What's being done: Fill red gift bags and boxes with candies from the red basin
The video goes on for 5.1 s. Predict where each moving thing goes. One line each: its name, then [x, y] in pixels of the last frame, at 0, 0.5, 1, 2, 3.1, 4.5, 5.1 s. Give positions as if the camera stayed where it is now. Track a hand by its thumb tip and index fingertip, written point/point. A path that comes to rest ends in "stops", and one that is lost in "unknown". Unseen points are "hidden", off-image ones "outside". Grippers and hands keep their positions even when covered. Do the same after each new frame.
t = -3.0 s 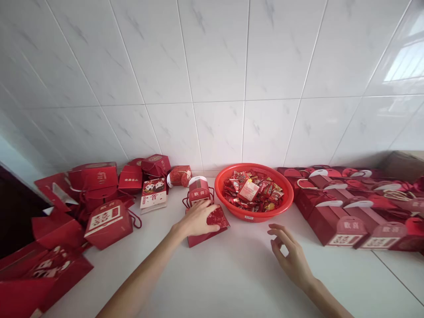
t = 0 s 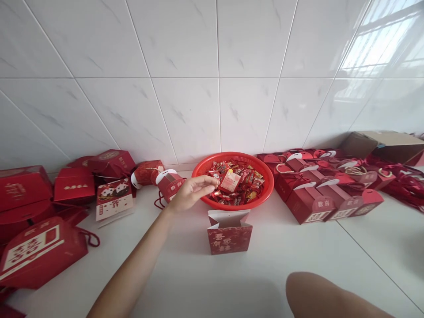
pink candy packet: [230, 181] [230, 181] [232, 180] [241, 177] stops
handful of wrapped candies: hidden hidden hidden [234, 186] [235, 174] [251, 171] [253, 172]
left hand: [217, 188]/[219, 185] [223, 180]/[224, 177] unknown

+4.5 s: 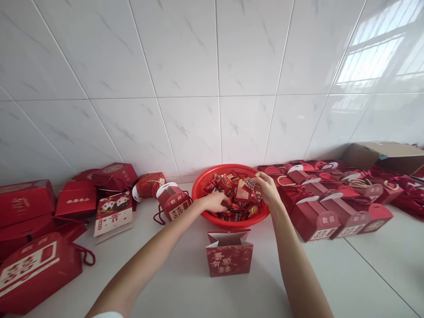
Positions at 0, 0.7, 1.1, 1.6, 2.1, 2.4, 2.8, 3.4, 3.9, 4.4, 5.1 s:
left hand: [226, 211]/[230, 210] [225, 219]/[234, 210] [226, 203]/[236, 205] [234, 192]/[238, 190] [236, 190]/[239, 190] [231, 198]/[234, 197] [229, 223]/[239, 210] [241, 223]/[251, 214] [236, 194]/[243, 181] [238, 191]/[241, 179] [240, 179]/[242, 178]
right hand: [251, 178]/[257, 179] [250, 174]/[251, 180] [253, 170]/[250, 177] [247, 179]/[246, 178] [242, 191]/[241, 182] [246, 186]/[247, 178] [250, 180]/[252, 176] [250, 179]/[252, 177] [249, 179]/[250, 178] [246, 177]/[246, 179] [244, 185]/[245, 178]

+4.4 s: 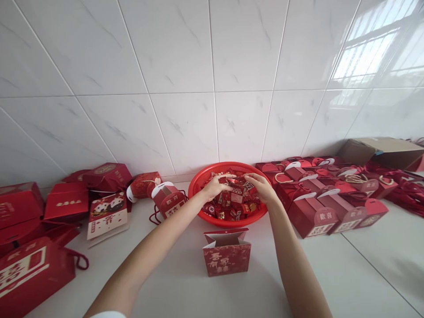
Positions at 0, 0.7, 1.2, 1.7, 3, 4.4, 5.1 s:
left hand: [235, 190]/[238, 177] [237, 177]/[239, 177] [238, 190]/[233, 181] [240, 187]/[236, 178] [242, 213]/[242, 207] [214, 207]/[224, 196] [222, 217]/[233, 205]

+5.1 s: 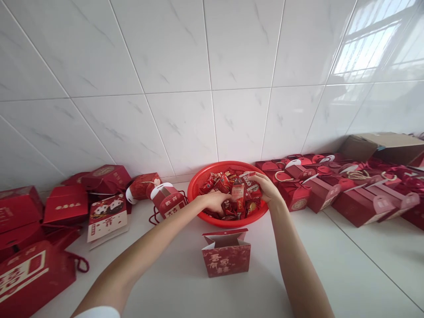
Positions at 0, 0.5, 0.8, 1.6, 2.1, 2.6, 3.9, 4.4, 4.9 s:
red patterned paper gift bag: [226, 256] [226, 256] [226, 256] [226, 256] [226, 256] [229, 254] [230, 251] [230, 250] [224, 244]
handful of wrapped candies: [250, 183] [250, 182] [250, 182] [245, 185] [225, 186] [237, 208] [221, 219] hidden hidden
left hand: [222, 217]/[233, 204] [226, 210]/[238, 194] [225, 213]/[238, 197] [236, 191]/[236, 194] [219, 186]/[221, 190] [219, 238]/[225, 232] [225, 247]/[225, 217] [225, 247]/[227, 217] [215, 226]/[216, 202]
right hand: [247, 178]/[248, 177] [247, 177]/[248, 177] [247, 177]/[248, 177] [244, 176]/[246, 176] [223, 187]/[225, 179] [237, 224]/[225, 209] [211, 210]/[208, 211] [216, 210]/[214, 208] [233, 209]/[228, 191]

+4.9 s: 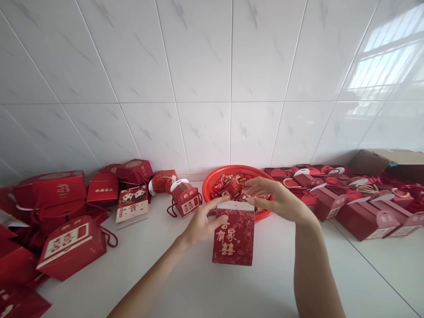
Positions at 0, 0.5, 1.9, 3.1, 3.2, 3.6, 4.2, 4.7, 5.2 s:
red patterned paper gift bag: [234, 234] [241, 214] [381, 225] hidden hidden [409, 247] stops
small red gift box with cord handles: [186, 199] [186, 199] [186, 199] [186, 199] [186, 199] [188, 199] [192, 215] [207, 241] [210, 252]
left hand: [229, 215]/[229, 197] [228, 193]/[226, 182] [237, 201]/[238, 202] [170, 186]/[169, 186] [162, 190]/[160, 188] [183, 184]/[184, 185] [177, 201]/[186, 195] [193, 251]/[218, 215] [185, 258]/[211, 219]
right hand: [247, 200]/[242, 187] [245, 195]/[239, 189] [402, 208]/[394, 205] unknown

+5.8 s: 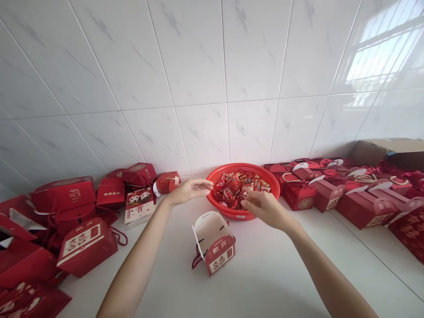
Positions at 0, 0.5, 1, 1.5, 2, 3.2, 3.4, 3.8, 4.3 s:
bunch of red wrapped candies: hidden hidden [244, 184] [250, 184] [252, 182] [253, 181] [252, 182] [243, 185] [232, 192]
left hand: [210, 197]/[215, 189] [227, 202]/[229, 198] [240, 189]/[239, 183] [236, 191]/[238, 192] [228, 207]/[234, 195] [235, 185]/[235, 177] [236, 186]/[235, 176] [239, 190]/[239, 181] [228, 195]/[226, 198]
right hand: [242, 201]/[252, 211] [246, 193]/[251, 201] [235, 191]/[238, 183] [248, 181]/[250, 180] [248, 181]/[249, 174] [248, 183]/[250, 176] [247, 183]/[248, 177] [242, 188]/[242, 180] [235, 194]/[238, 187]

